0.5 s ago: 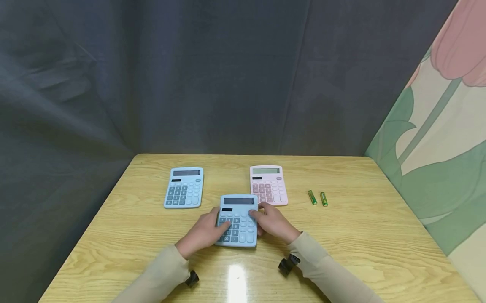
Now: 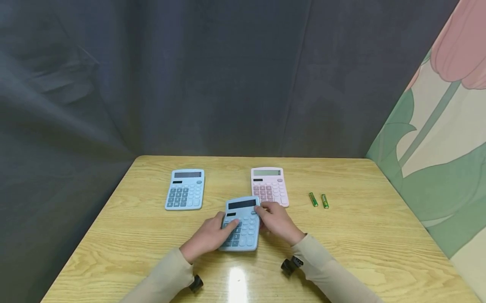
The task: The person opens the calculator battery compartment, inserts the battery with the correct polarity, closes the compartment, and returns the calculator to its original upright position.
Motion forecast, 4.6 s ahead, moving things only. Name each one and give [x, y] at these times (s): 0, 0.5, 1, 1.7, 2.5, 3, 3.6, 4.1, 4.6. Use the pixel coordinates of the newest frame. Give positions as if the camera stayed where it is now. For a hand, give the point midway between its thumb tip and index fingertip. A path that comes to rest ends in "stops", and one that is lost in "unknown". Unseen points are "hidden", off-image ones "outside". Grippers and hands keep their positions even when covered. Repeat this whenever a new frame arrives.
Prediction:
light blue calculator: [241, 224] [244, 223] [241, 215] [241, 241] [244, 247] [245, 244] [245, 245] [242, 243] [240, 242]
light blue battery cover: hidden hidden hidden [241, 223] [241, 227] [240, 227] [240, 223] [261, 217] [276, 224]
left hand: [237, 217] [248, 216] [249, 213] [235, 226] [240, 229] [240, 228] [240, 227] [236, 227] [233, 226]
right hand: [259, 210] [260, 212] [248, 209] [246, 224] [247, 233] [249, 233] [252, 231] [270, 222] [289, 232]

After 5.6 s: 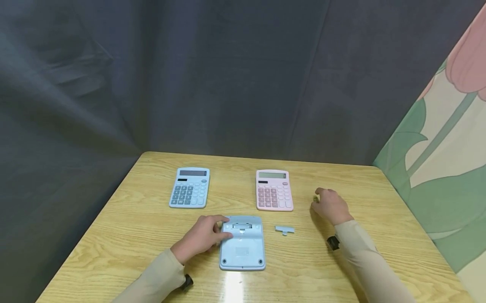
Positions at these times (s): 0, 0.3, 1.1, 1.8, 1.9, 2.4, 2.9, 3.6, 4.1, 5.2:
green battery: [317, 199] [316, 200] [286, 206] [246, 216] [245, 217] [242, 222] hidden hidden [239, 223] [241, 223]
right hand: [321, 199] [320, 202] [287, 202] [249, 216] [246, 218] [245, 223] [245, 225] [246, 225] [247, 225] [250, 228]

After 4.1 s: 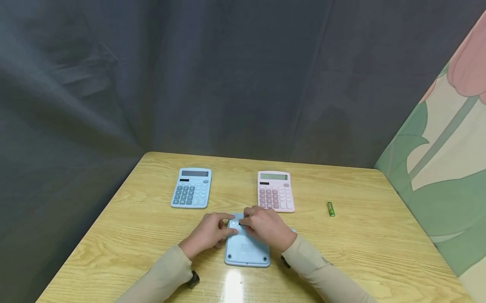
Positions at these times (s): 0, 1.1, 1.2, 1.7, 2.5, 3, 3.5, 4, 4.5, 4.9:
light blue battery cover: [294, 231] hidden hidden hidden [279, 223] [251, 221] [245, 222] stops
right hand: [248, 226] [251, 228] [251, 227] [274, 222] [287, 226] [261, 226] [253, 228] stops

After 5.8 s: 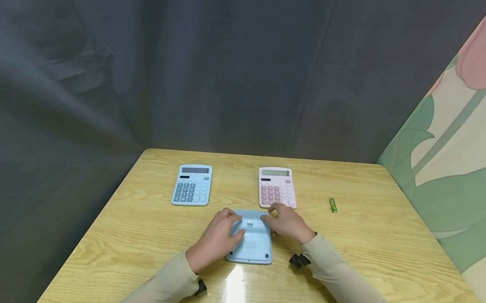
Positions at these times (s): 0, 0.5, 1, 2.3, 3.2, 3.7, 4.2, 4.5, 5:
light blue calculator: [251, 237] [248, 233] [245, 230] [232, 227] [234, 228] [233, 218] [230, 197] [231, 189] [229, 183]
left hand: [249, 225] [251, 221] [253, 216] [224, 209] [237, 233] [236, 230] [236, 207] [236, 201] [235, 198]
right hand: [270, 214] [265, 207] [256, 206] [248, 222] [250, 234] [250, 228] [251, 227] [251, 227] [255, 227]

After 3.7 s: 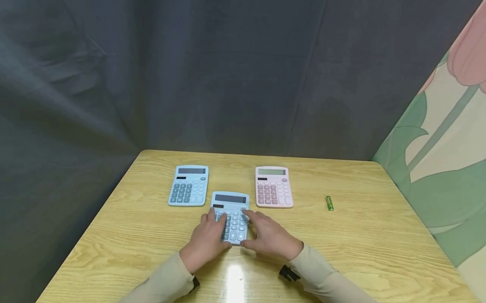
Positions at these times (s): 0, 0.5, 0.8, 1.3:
light blue calculator: [229, 218] [227, 197] [227, 189] [226, 183]
left hand: [233, 230] [233, 207] [233, 201] [232, 198]

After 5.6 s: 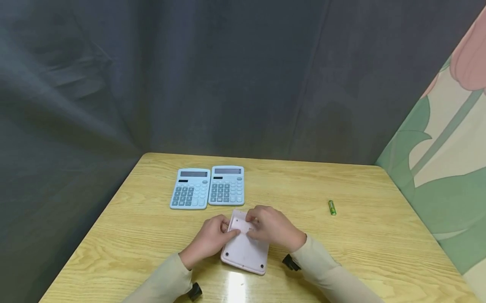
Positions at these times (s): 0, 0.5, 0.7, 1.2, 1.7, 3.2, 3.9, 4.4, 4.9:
pink battery cover: [246, 223] [246, 223] [246, 223] [246, 227] [245, 226] [265, 215] [275, 216] stops
right hand: [253, 228] [254, 230] [253, 230] [254, 231] [257, 233] [276, 219] [288, 222] [315, 201] [338, 205]

